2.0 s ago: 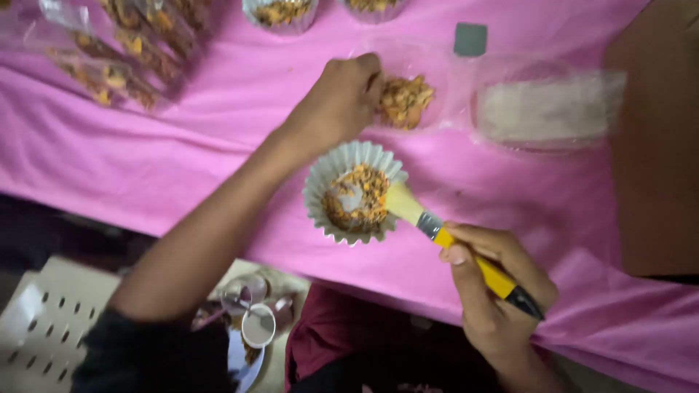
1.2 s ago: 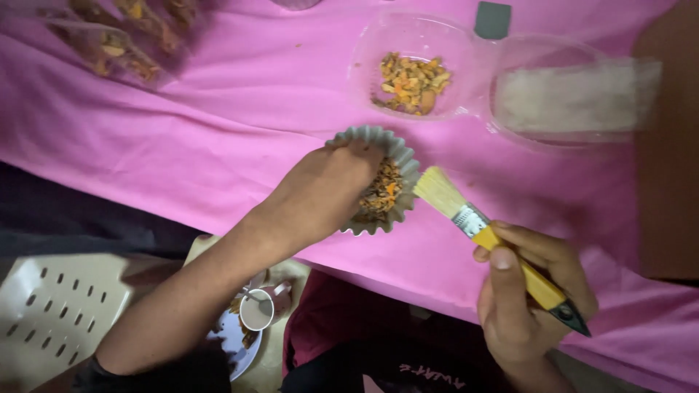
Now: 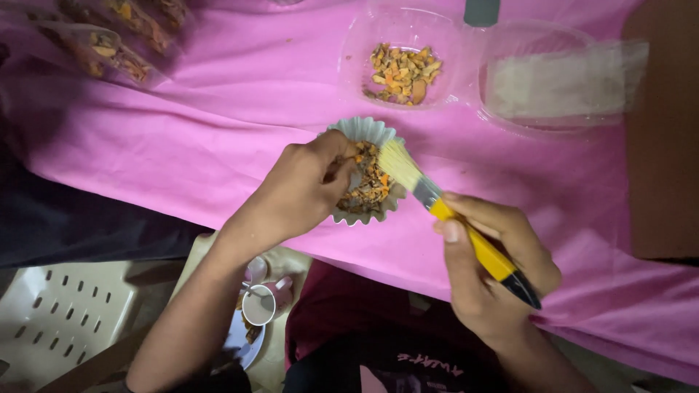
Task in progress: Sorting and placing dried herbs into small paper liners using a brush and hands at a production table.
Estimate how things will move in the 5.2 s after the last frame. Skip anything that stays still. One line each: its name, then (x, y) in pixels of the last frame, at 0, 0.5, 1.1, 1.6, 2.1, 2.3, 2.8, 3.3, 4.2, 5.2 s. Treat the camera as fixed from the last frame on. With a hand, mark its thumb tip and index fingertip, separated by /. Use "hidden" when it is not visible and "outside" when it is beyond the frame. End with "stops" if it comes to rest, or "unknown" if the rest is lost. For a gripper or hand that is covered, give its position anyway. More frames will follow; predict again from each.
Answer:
yellow-handled paintbrush: (455, 222) (433, 214) (461, 209) (450, 208) (400, 164) (396, 164) (461, 199) (474, 230) (502, 227) (448, 235)
small tan dried herb piece: (356, 156) (352, 144) (367, 153) (347, 159) (360, 183) (358, 178) hidden hidden hidden hidden
left hand: (344, 170)/(349, 169) (353, 173)/(344, 179) (361, 164)/(363, 181) (342, 166)/(346, 173) (356, 185)/(357, 204) (357, 198)/(361, 184) (350, 174)/(349, 190) (352, 93)/(358, 103) (374, 178)/(367, 190) (349, 176)/(348, 199)
right hand: (452, 222)/(459, 197) (433, 217)/(432, 192) (470, 221)/(475, 193) (473, 221)/(460, 199) (366, 189)/(366, 175) (360, 180)/(360, 178) (478, 207)/(475, 170) (487, 230)/(472, 210) (519, 231)/(508, 210) (454, 234)/(436, 210)

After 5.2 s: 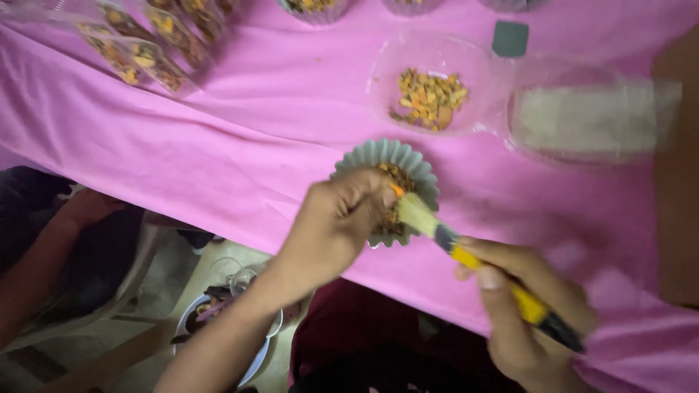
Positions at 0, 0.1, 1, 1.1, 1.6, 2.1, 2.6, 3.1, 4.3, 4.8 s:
yellow-handled paintbrush: (483, 270) (497, 263) (459, 236) (460, 236) (496, 309) (503, 270) (534, 264) (532, 263) (434, 187) (435, 176)
bright orange dried herb piece: (396, 190) (399, 198) (416, 243) (418, 246) (403, 207) hidden hidden hidden hidden hidden
small brown dried herb piece: hidden hidden hidden hidden hidden hidden hidden hidden (391, 195) (391, 178)
left hand: (382, 201)/(382, 226) (394, 199)/(376, 230) (407, 239)/(408, 250) (411, 246)/(413, 255) (400, 213)/(395, 237) (410, 108)/(412, 120) (365, 138)/(388, 151) (388, 199)/(375, 207) (387, 202)/(381, 217) (381, 187)/(388, 195)
right hand: (490, 271)/(470, 243) (508, 271)/(501, 239) (431, 242)/(431, 236) (434, 244)/(433, 237) (503, 315)/(493, 280) (510, 270)/(503, 250) (547, 272)/(548, 251) (542, 271)/(544, 253) (403, 212)/(399, 190) (406, 198)/(400, 175)

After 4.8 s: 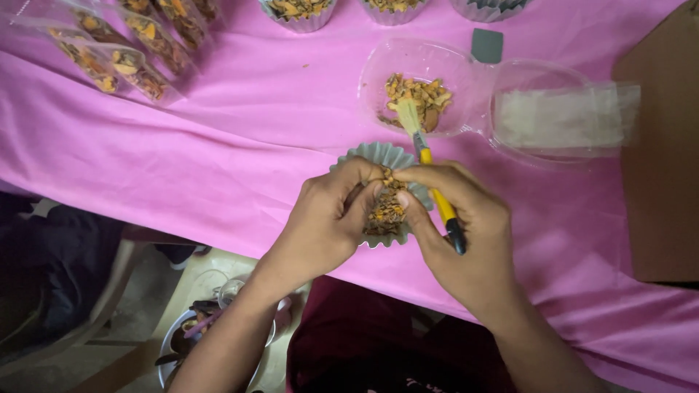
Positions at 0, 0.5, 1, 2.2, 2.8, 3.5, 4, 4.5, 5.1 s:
yellow-handled paintbrush: (430, 175) (434, 182) (513, 227) (501, 259) (506, 259) (506, 263) (511, 259) (472, 266) (455, 203)
small brown dried herb piece: (388, 178) (382, 197) hidden hidden hidden hidden hidden hidden hidden
small tan dried herb piece: hidden hidden hidden hidden hidden hidden (391, 191) (385, 184) (418, 204)
left hand: (377, 187)/(384, 195) (381, 202)/(377, 221) (364, 216)/(367, 228) (340, 199)/(358, 202) (389, 215)/(388, 208) (371, 223)/(383, 222) (384, 196)/(399, 186) (380, 188)/(393, 179) (414, 205)/(419, 220)
right hand: (404, 196)/(398, 175) (416, 191)/(405, 183) (514, 231)/(520, 209) (503, 262)/(496, 241) (506, 263)/(503, 244) (505, 266)/(505, 247) (516, 266)/(518, 242) (464, 277)/(452, 252) (420, 221)/(428, 192)

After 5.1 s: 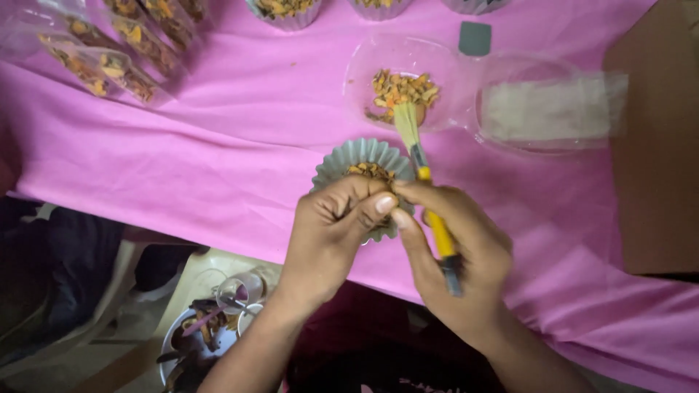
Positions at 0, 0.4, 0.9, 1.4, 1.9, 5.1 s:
yellow-handled paintbrush: (430, 196) (420, 200) (478, 266) (483, 260) (509, 256) (433, 230)
small tan dried herb piece: (395, 199) (384, 203) (371, 196) hidden hidden hidden
left hand: (391, 200)/(397, 214) (371, 205)/(381, 226) (369, 206)/(373, 217) (360, 149)/(374, 159) (371, 115)/(375, 119) unknown
right hand: (398, 215)/(404, 186) (397, 209)/(392, 195) (479, 273)/(465, 248) (482, 263)/(473, 241) (514, 259)/(509, 236) (438, 253)/(427, 216)

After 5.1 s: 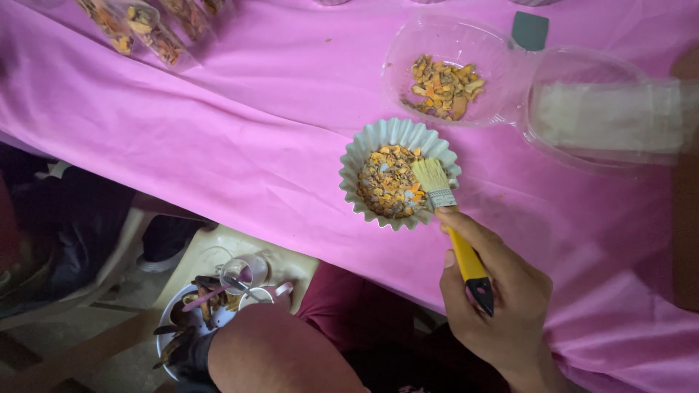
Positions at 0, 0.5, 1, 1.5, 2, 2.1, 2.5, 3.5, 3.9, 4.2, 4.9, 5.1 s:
yellow-handled paintbrush: (454, 231) (463, 231) (516, 248) (551, 260) (553, 268) (549, 266) (509, 257) (445, 162) (448, 166) (502, 253) (527, 243) (531, 256)
small orange dried herb piece: hidden hidden hidden hidden hidden hidden (420, 161) (390, 181) (410, 188) (389, 174) (426, 124) hidden
right hand: (457, 257)/(450, 216) (456, 246)/(454, 208) (523, 262)/(520, 228) (567, 276)/(555, 248) (569, 278)/(563, 251) (562, 277)/(560, 253) (521, 261)/(510, 235) (400, 189)/(404, 172) (424, 186)/(416, 173) (520, 267)/(516, 230) (527, 254)/(522, 222) (538, 267)/(529, 237)

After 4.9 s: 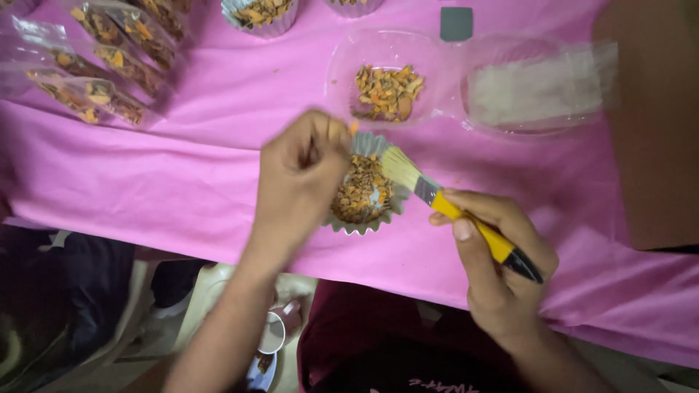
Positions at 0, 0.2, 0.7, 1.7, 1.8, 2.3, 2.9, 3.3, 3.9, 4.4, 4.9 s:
yellow-handled paintbrush: (459, 214) (468, 224) (480, 232) (470, 235) (469, 234) (470, 234) (463, 220) (435, 238) (399, 192) (403, 201) (435, 246)
small yellowish dried herb piece: hidden hidden hidden hidden hidden hidden (357, 181) (347, 185) (364, 202) (366, 208) (340, 182)
left hand: (343, 136)/(337, 157) (356, 74)/(360, 78) (326, 167)/(331, 170) (329, 168)/(326, 182) (316, 177)/(334, 179) (332, 174)/(326, 189) (351, 188)/(358, 187) (342, 187)/(356, 194) (365, 211)/(375, 232) (366, 224)/(368, 226) (354, 201)/(352, 214)
right hand: (459, 223)/(452, 196) (473, 232)/(465, 207) (489, 239)/(481, 215) (480, 241)/(471, 219) (478, 240)/(469, 218) (478, 241)/(467, 219) (470, 234)/(458, 206) (448, 249)/(430, 224) (374, 218)/(370, 199) (375, 214)/(376, 206) (432, 252)/(421, 227)

